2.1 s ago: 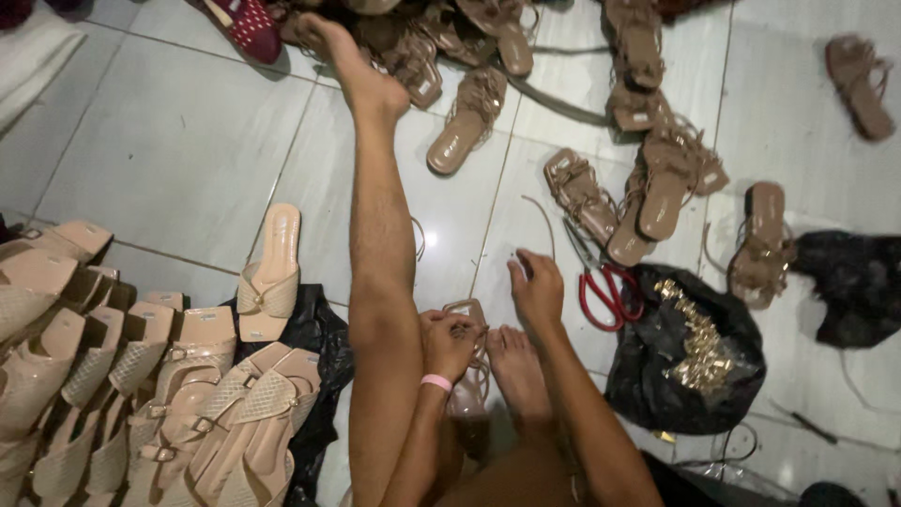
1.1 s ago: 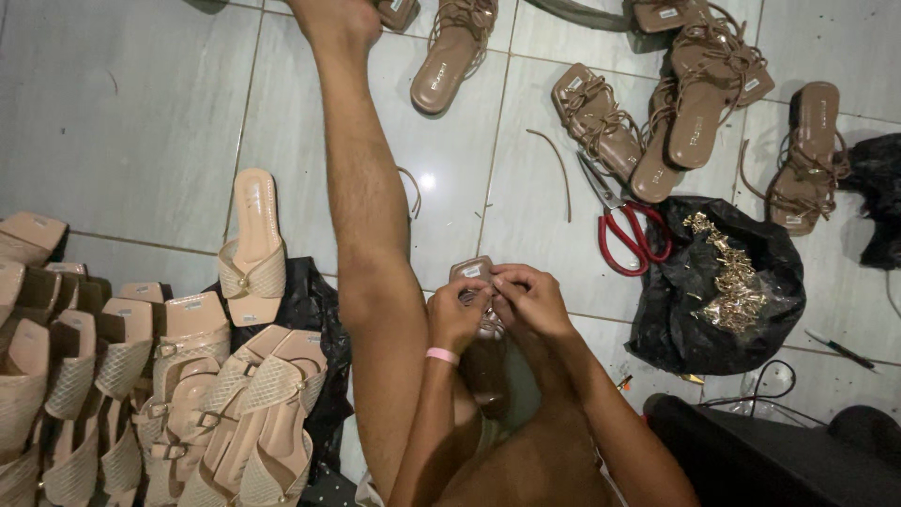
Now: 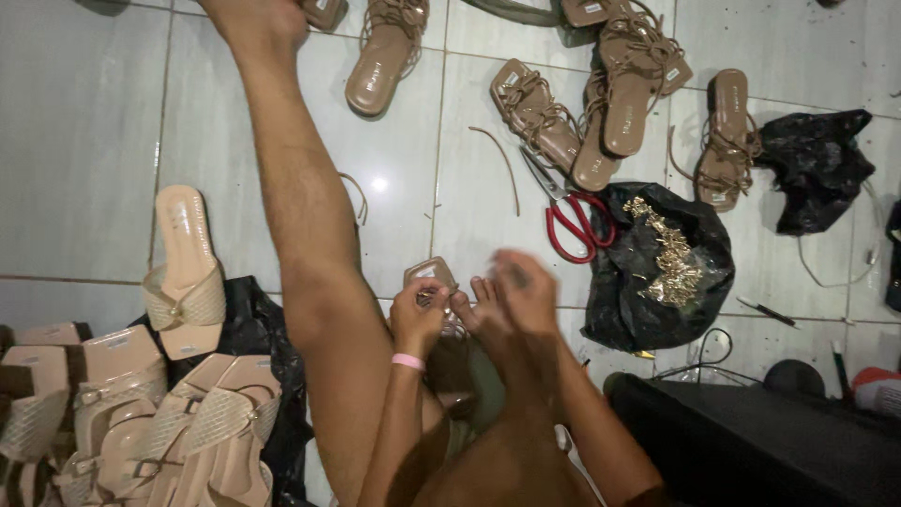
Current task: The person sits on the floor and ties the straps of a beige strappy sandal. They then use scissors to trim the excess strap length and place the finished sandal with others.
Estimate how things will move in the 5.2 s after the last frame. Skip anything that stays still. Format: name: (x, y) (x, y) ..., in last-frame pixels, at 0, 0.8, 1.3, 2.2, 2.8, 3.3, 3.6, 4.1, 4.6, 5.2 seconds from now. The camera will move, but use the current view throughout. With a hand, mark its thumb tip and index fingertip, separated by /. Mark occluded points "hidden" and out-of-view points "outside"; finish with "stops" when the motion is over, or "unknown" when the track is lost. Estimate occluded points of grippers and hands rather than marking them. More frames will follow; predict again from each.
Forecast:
right hand: (512, 264)/(511, 253) (651, 264)/(653, 263) (506, 270)/(502, 258) (457, 285)/(450, 268) (453, 282)/(453, 267) (454, 288)/(455, 274) (454, 285)/(453, 270) (454, 288)/(459, 279) (455, 287)/(449, 284) (447, 286)/(445, 285)

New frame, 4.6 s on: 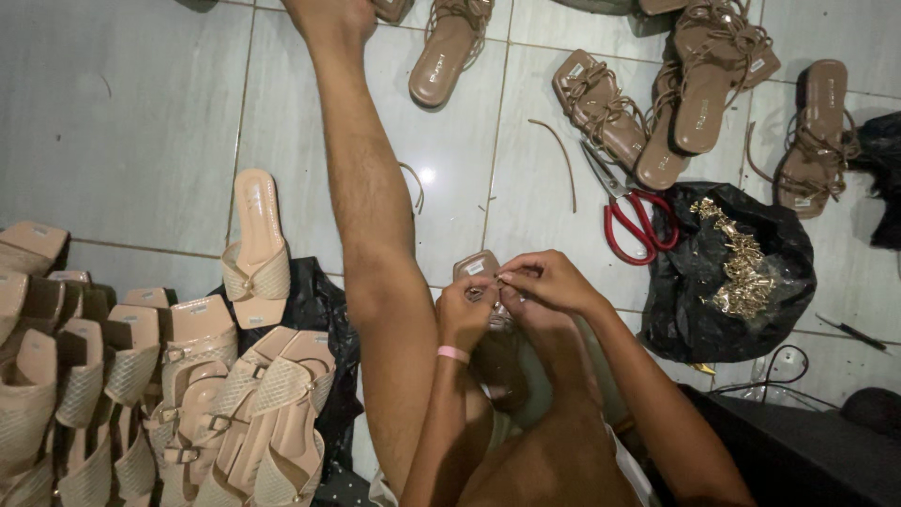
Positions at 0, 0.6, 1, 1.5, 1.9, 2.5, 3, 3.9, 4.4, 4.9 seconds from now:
beige strappy sandal: (491, 330) (494, 329) (494, 330) (495, 330) (492, 330) (494, 330) (493, 330) (493, 305) (493, 288) (465, 213)
left hand: (492, 286)/(488, 281) (494, 285)/(488, 280) (495, 293)/(486, 281) (496, 289)/(492, 280) (497, 287)/(485, 277) (496, 285)/(491, 278) (485, 277)/(471, 261) unknown
right hand: (505, 281)/(499, 277) (497, 279)/(495, 278) (498, 273)/(493, 272) (498, 276)/(497, 275) (497, 269)/(493, 264) (496, 274)/(496, 269) (500, 267)/(493, 260) (506, 250)/(500, 246) (546, 244)/(543, 237) (530, 282)/(553, 256)

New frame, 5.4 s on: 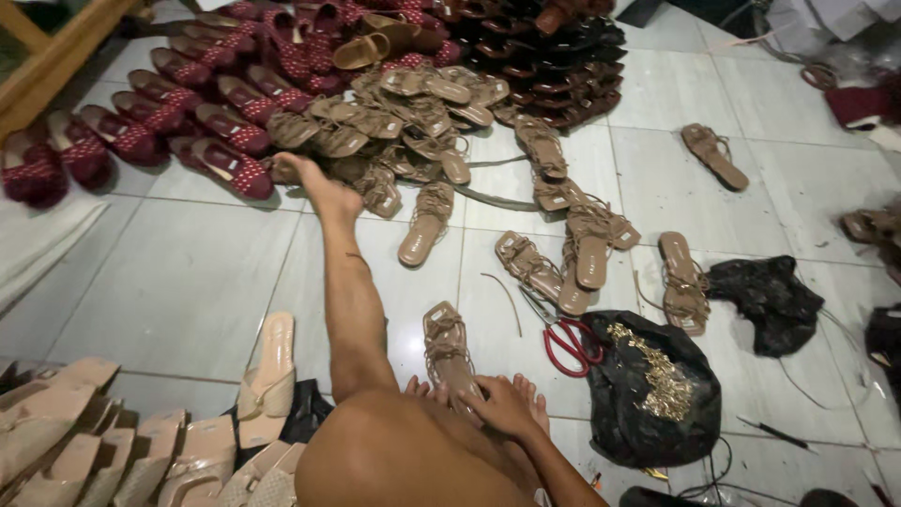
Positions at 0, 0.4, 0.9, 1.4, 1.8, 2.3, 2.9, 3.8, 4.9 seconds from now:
beige strappy sandal: (450, 359) (488, 337) (482, 296) (475, 283) stops
thin brown strap offcut: (508, 299) (508, 299) (508, 299) (508, 299) (508, 299) (508, 299) (516, 319) (449, 370) (451, 369)
left hand: (245, 129)/(275, 128) (302, 175)/(301, 181) (439, 353)/(418, 342) (457, 382)/(442, 370) (471, 393)/(464, 384) (473, 395)/(466, 387) (472, 397)/(467, 390) (436, 359)/(444, 357) (412, 357)/(385, 340)
right hand: (455, 387)/(469, 389) (484, 358)/(486, 361) (482, 315)/(480, 312) (479, 340)/(481, 327) (482, 347)/(489, 327) (515, 317)/(530, 311) (537, 331)/(537, 336) (483, 377)/(485, 389) (506, 356)/(504, 357)

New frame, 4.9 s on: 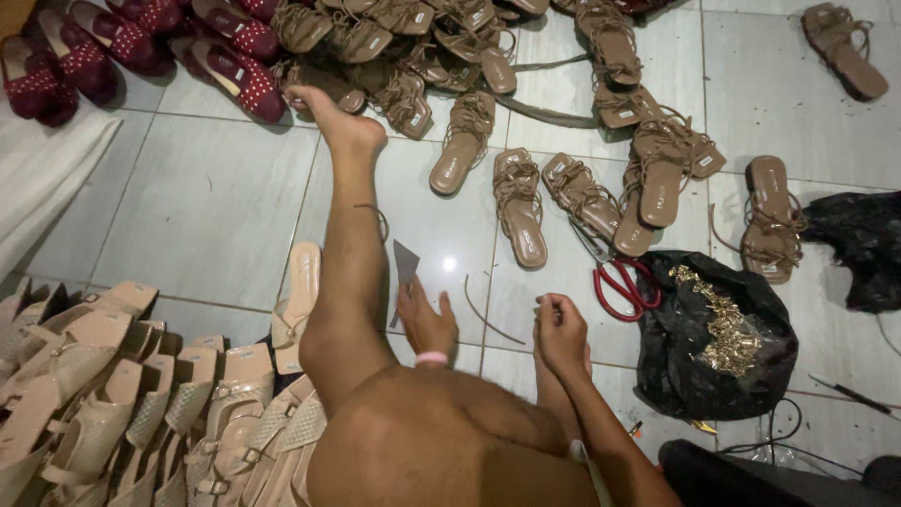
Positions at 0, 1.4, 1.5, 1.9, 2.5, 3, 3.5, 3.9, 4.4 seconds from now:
red-handled scissors: (615, 275) (606, 277) (604, 283) (555, 313) (504, 316) (498, 317) stops
gray pointed sheet scrap: (405, 268) (473, 281) (475, 279) (476, 278) (463, 276) (458, 276) stops
left hand: (445, 294)/(415, 275) (480, 296)/(476, 289) (479, 294)/(475, 286) (479, 292)/(480, 281) (465, 286)/(465, 276) stops
right hand: (548, 299)/(544, 299) (592, 295)/(616, 298) (597, 297)/(610, 303) (555, 340)/(548, 324) (529, 346)/(550, 326) (513, 330)/(506, 332) (500, 330)/(496, 334) (502, 337)/(497, 334) (504, 336)/(504, 342)

